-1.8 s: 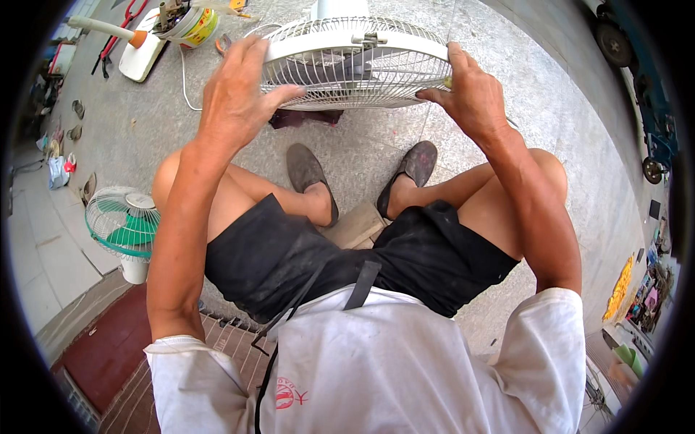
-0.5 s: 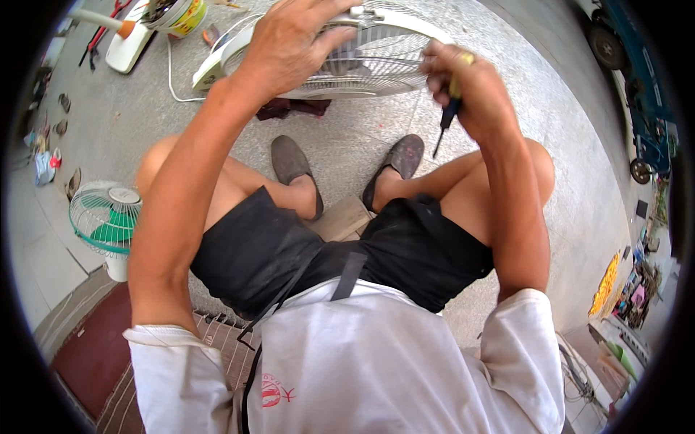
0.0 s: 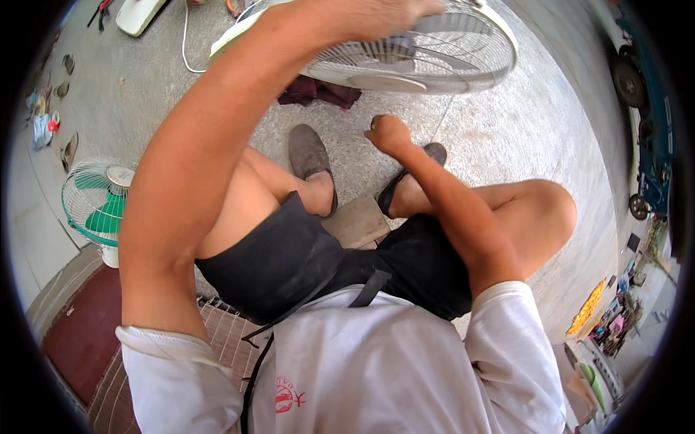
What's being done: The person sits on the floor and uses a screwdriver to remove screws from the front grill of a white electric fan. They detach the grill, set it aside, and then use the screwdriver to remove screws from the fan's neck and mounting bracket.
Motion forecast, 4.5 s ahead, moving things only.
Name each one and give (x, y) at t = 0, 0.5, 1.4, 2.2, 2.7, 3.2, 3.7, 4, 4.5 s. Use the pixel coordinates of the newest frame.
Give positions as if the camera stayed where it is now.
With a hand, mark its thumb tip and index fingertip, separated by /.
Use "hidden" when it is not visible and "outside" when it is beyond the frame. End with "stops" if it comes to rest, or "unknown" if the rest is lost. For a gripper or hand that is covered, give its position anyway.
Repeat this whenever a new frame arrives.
white electric fan: (391, 49) (343, 36) (351, 40) (346, 63) (372, 76) (359, 61) (413, 39) (393, 44) (402, 56)
small yellow and blue screwdriver: (376, 123) (358, 139) (364, 151) stops
long yellow and black screwdriver: hidden (277, 36) (277, 36) (277, 36) (275, 34) outside (584, 1) (554, 26) (566, 111)
left hand: (438, 11)/outside (475, 68)/(471, 48) (486, 58)/(480, 52) (490, 49)/(533, 41) (520, 79)/(540, 56) (497, 113)/(489, 97) (432, 37)/(446, 8) (357, 27)/(385, 1) (353, 14)/outside
right hand: (363, 135)/(373, 130) (355, 136)/(359, 126) (594, 80)/(517, 81) (297, 27)/(294, 30) (306, 23)/(305, 21) outside (583, 21)/(554, 10) (538, 39)/(515, 33) (556, 119)/(534, 100)

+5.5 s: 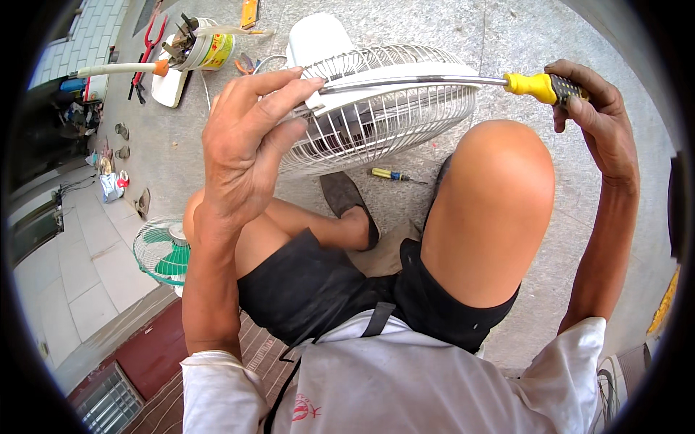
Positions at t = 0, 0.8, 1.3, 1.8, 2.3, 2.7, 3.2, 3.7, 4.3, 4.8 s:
white electric fan: (358, 103) (364, 96) (366, 93) (346, 102) (334, 100) (336, 110) (325, 114) (325, 120) (290, 148) (299, 138)
long yellow and black screwdriver: (516, 84) (499, 81) (489, 80) (476, 85) (464, 89) (473, 88) (469, 87) (486, 73) (506, 89) (505, 86)
left hand: (297, 125)/(318, 84) (272, 134)/(281, 93) (278, 133)/(280, 99) (281, 150)/(281, 117) (279, 133)/(282, 104) (288, 133)/(289, 104) (288, 132)/(288, 107) (293, 131)/(288, 107) (276, 151)/(276, 138) (271, 131)/(273, 125)
right hand: (567, 100)/(546, 70) (554, 86)/(529, 63) (539, 90)/(519, 55) (522, 109)/(506, 65) (510, 112)/(484, 80) (516, 113)/(512, 72) (512, 91)/(508, 77) (530, 61)/(525, 65) (546, 86)/(540, 76) (549, 97)/(549, 77)

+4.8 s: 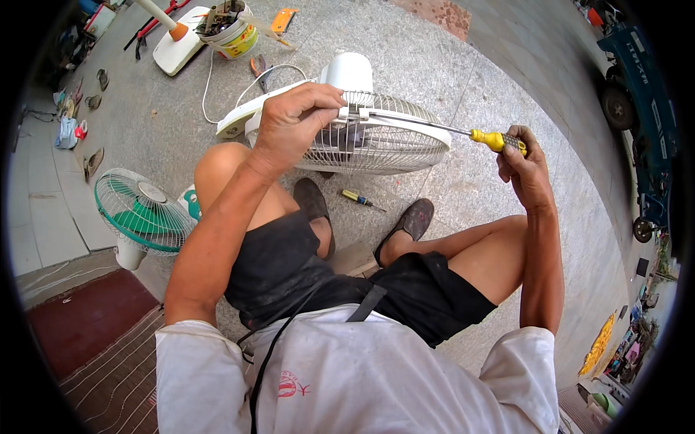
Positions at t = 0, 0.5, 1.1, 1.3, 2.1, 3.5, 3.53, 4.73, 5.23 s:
long yellow and black screwdriver: (480, 136) (482, 134) (484, 132) (480, 138) (483, 140) (488, 145) (491, 144) (489, 146) (492, 171)
left hand: (333, 113)/(339, 109) (334, 112)/(340, 108) (335, 106)/(340, 104) (333, 108)/(342, 106) (336, 105)/(342, 101) (341, 131)/(343, 118) (341, 131)/(343, 118) (342, 130)/(346, 105) (348, 139)/(355, 111)
right hand: (506, 143)/(507, 136) (510, 138)/(508, 133) (511, 134)/(510, 136) (507, 131)/(501, 144) (508, 138)/(504, 146) (514, 153)/(515, 140) (514, 155)/(517, 140) (505, 164)/(509, 143) (501, 194)/(503, 178)

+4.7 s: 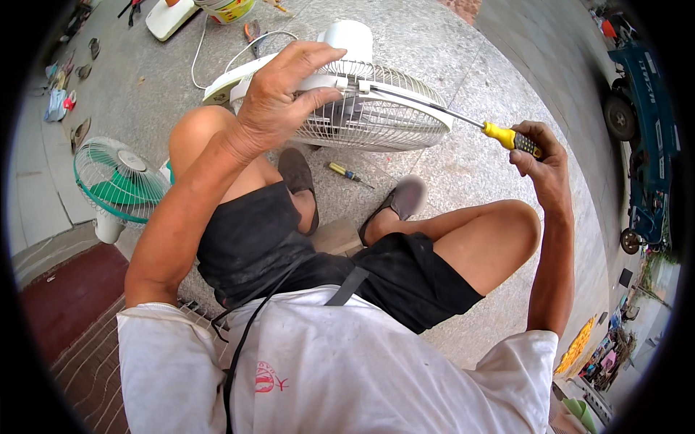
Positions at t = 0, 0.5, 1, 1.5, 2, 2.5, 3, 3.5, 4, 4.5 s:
white electric fan: (347, 98) (351, 100) (343, 98) (340, 100) (338, 108) (336, 108) (346, 113) (326, 109) (316, 116) (337, 121)
long yellow and black screwdriver: (492, 130) (492, 157) (545, 110) (479, 118) (462, 78) (444, 91) (444, 123) (388, 139) (377, 136) (406, 222)
left hand: (333, 96)/(340, 70) (338, 106)/(349, 76) (331, 94)/(343, 59) (346, 101)/(347, 73) (344, 113)/(341, 80) (328, 107)/(307, 77) (335, 88)/(329, 59) (321, 114)/(306, 87) (307, 116)/(283, 98) (287, 115)/(277, 96)
right hand: (508, 152)/(514, 131) (500, 183)/(504, 167) (510, 139)/(509, 138) (451, 145)/(452, 150) (442, 97)/(448, 88) (415, 113)/(437, 113) (415, 135)/(439, 140) (372, 166)/(407, 147) (362, 167)/(395, 146) (408, 252)/(421, 230)

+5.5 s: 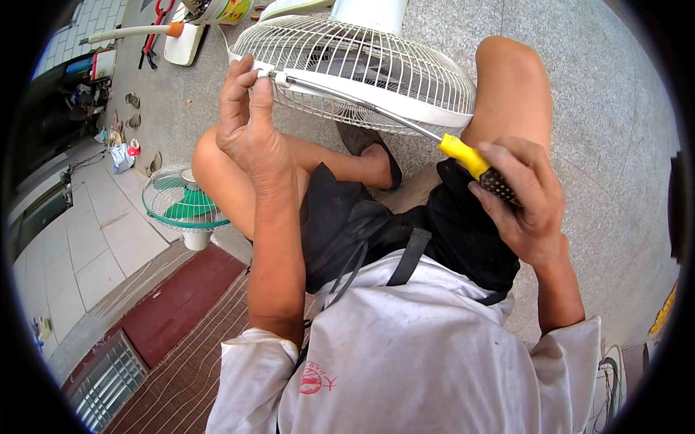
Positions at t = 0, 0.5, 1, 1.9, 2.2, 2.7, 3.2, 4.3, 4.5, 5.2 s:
white electric fan: (358, 71) (354, 69) (348, 66) (339, 67) (335, 70) (338, 70) (335, 69) (327, 69) stops
left hand: (268, 81)/(260, 70) (267, 79)/(260, 68) (265, 81)/(259, 69) (267, 80)/(268, 71) (272, 80)/(270, 70) (269, 80)/(268, 71) (270, 80)/(267, 70) (270, 79)/(269, 69) (274, 80)/(272, 70) (275, 75)/(273, 63)
right hand: (478, 186)/(485, 145) (479, 181)/(485, 147) (460, 185)/(485, 147) (464, 171)/(481, 143) (470, 163)/(482, 136) (458, 171)/(464, 154) (466, 150)/(470, 145) (460, 162)/(459, 153) (454, 169)/(460, 149) (468, 150)/(462, 144)

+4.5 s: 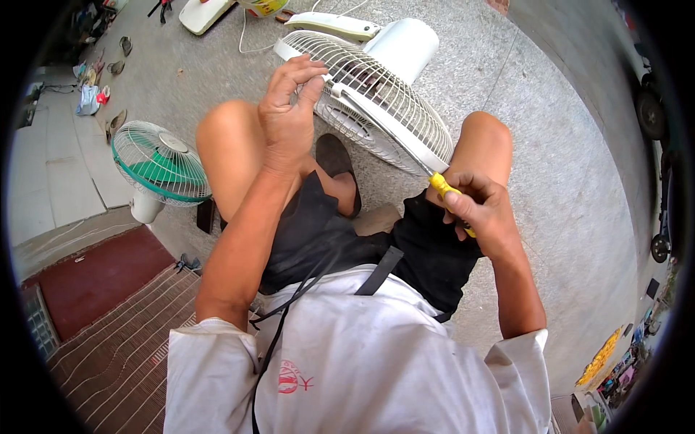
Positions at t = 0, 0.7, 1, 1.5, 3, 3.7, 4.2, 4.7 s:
long yellow and black screwdriver: (439, 182) (449, 173) (456, 177) (474, 171) (467, 172) (465, 176) (452, 180) (467, 176)
left hand: (322, 81)/(326, 72) (328, 77)/(333, 67) (339, 90)/(342, 67) (354, 96)/(348, 68) (351, 94)/(347, 66) (350, 95)/(346, 66) (344, 91)/(339, 63) (348, 95)/(344, 66)
right hand: (442, 198)/(445, 187) (458, 185)/(449, 183) (457, 201)/(462, 180) (472, 188)/(476, 172) (468, 187)/(473, 168) (460, 196)/(475, 176) (461, 189)/(455, 190) (468, 192)/(475, 175)

